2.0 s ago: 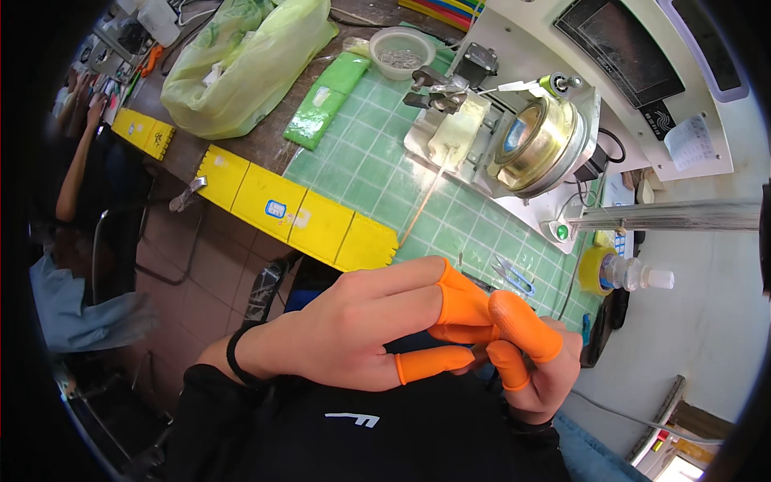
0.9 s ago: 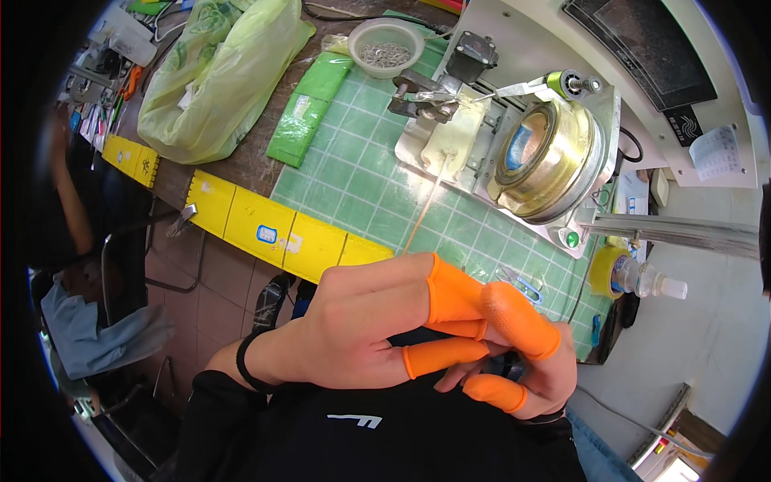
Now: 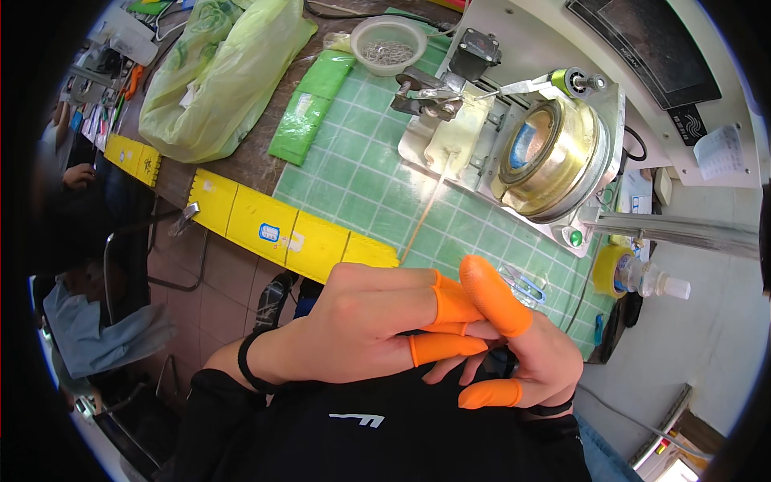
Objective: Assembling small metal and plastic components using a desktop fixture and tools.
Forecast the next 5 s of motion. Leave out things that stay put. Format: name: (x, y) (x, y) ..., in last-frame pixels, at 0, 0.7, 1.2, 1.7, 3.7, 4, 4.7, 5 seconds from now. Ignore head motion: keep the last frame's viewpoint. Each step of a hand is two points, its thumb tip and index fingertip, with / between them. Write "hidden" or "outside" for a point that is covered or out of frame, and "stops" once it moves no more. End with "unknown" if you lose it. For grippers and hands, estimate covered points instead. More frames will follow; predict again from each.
left hand: (462, 344)/(469, 317) (454, 330)/(462, 300) (468, 347)/(495, 300) (464, 334)/(482, 291) (426, 331)/(442, 233) (445, 352)/(469, 279) (265, 102)/(276, 25) (402, 79)/(420, 60)
right hand: (457, 414)/(454, 270) (473, 379)/(481, 250) (488, 328)/(480, 252) (473, 357)/(492, 234) (467, 348)/(464, 320) (445, 375)/(444, 311) (597, 314)/(482, 238) (505, 311)/(516, 301)

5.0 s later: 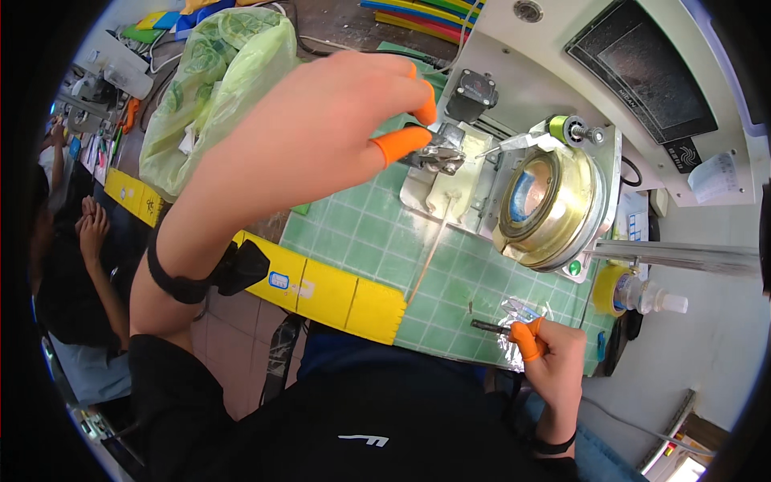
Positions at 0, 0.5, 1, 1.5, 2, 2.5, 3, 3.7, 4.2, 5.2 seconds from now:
left hand: (403, 133)/(421, 112) (406, 146)/(436, 126) (424, 118)/(450, 102) (494, 121)/(504, 117) (419, 204)/(428, 191) (398, 179)/(388, 154) (477, 129)/(489, 113) (424, 301)/(431, 291) (420, 275)/(424, 264) (422, 278)/(423, 268)
right hand: (509, 341)/(519, 330) (444, 312)/(452, 259) (469, 176)/(471, 160) (475, 148)/(476, 133) (478, 186)/(474, 169) (471, 156)/(465, 147) (477, 148)/(479, 131) (431, 291)/(428, 277) (454, 259)/(461, 218) (440, 304)/(453, 260)

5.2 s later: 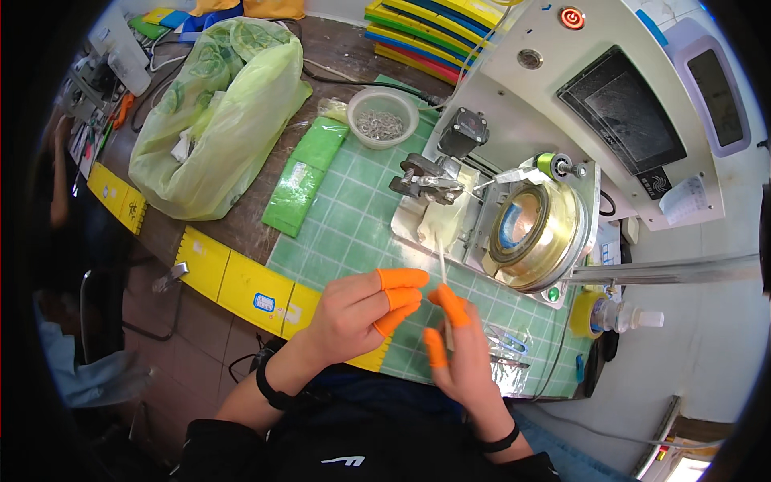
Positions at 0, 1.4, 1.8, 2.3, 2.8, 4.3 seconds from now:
left hand: (411, 306)/(414, 295) (403, 127)/(407, 129) (420, 125)/(423, 126) (409, 130)/(415, 127) (324, 120)/(344, 109) (337, 128)/(362, 119)
right hand: (427, 332)/(441, 289) (599, 320)/(585, 309) (595, 321)/(583, 311) (589, 325)/(579, 314) (582, 481)/(585, 465) outside/(609, 477)

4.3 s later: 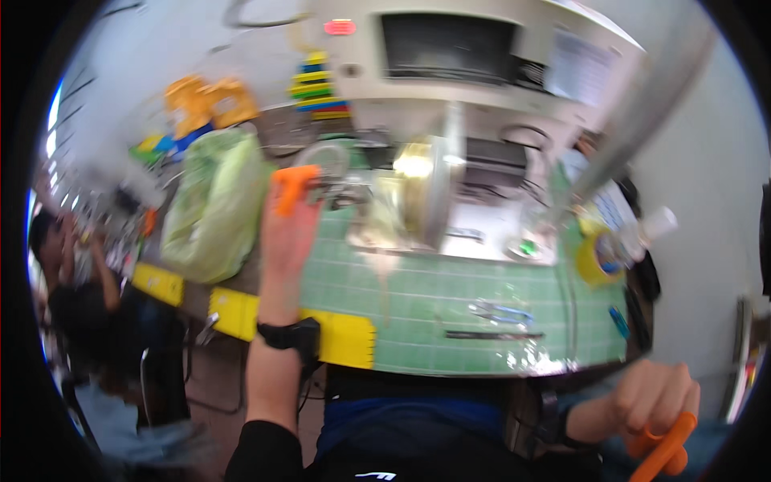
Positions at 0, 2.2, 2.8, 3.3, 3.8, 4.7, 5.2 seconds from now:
blue thread snips: (504, 315) (504, 315) (504, 315) (502, 312) (507, 311) (429, 345) (388, 239)
left hand: (282, 183)/(296, 170) (303, 180)/(307, 169) (305, 187)/(307, 182) (307, 181)/(312, 174) (339, 184)/(341, 174) (356, 191)/(357, 191) (358, 189)/(360, 184)

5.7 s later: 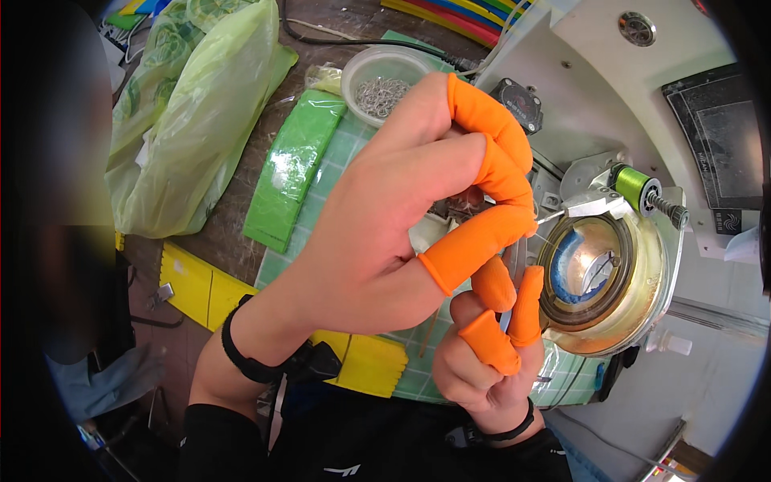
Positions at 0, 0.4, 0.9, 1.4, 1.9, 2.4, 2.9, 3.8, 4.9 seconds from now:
blue thread snips: (511, 295) (506, 340) (506, 393) hidden hidden hidden hidden hidden (516, 341)
small white glue bottle with teal nozzle: (673, 345) (673, 345) (673, 345) hidden hidden hidden hidden hidden (707, 426)
left hand: (503, 225)/(510, 214) (478, 205)/(488, 198) (279, 150)/(294, 128) (267, 233)/(241, 224) (441, 191)/(482, 137) (450, 194)/(479, 152) (475, 221)/(473, 209) (526, 285)/(529, 276) (476, 266)/(478, 250)
right hand: (536, 264)/(499, 295) (535, 319)/(480, 369) (527, 384)/(482, 390) (531, 345)/(535, 333) (470, 252)/(481, 210) (510, 197)/(502, 184) (527, 188)/(526, 169) (553, 274)/(520, 252) unknown

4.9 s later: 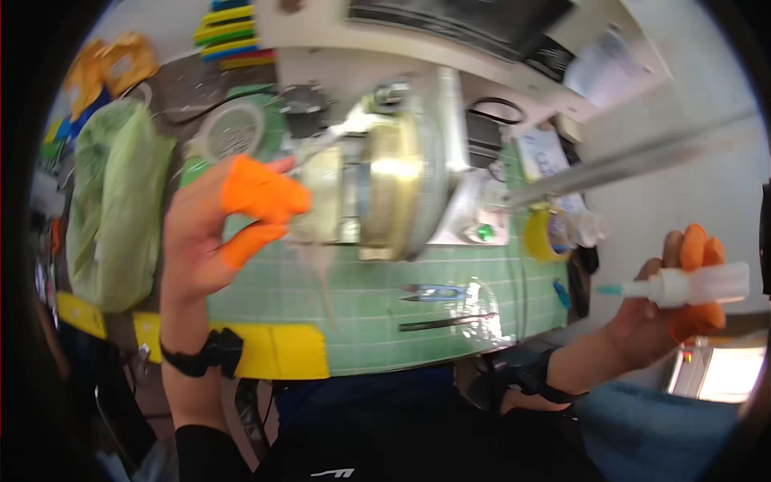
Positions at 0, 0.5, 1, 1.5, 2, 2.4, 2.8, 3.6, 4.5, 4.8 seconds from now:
black metal tweezers: (448, 322) (448, 322) (448, 322) (448, 322) (448, 322) (448, 322) (448, 322) (448, 322) (518, 235) (391, 219)
small white glue bottle with teal nozzle: (689, 286) (561, 174) (498, 157) (453, 161) (467, 168) (635, 285) (649, 221) (601, 220) hidden hidden
left hand: (284, 229)/(275, 217) (305, 238)/(295, 222) (313, 238)/(297, 223) (307, 236)/(290, 224) (312, 238)/(298, 223) (262, 239)/(255, 224) (250, 216)/(245, 211) (253, 222)/(252, 212) (301, 225)/(289, 213) (303, 225)/(288, 213)
right hand: (717, 318)/(706, 233) (660, 170)/(597, 93) (610, 117)/(527, 78) (508, 136)/(484, 82) (504, 169)/(526, 87) (672, 302)/(652, 260) (659, 216)/(653, 206) (477, 333)/(482, 317) (588, 262)/(535, 169) (376, 235)/(425, 151)

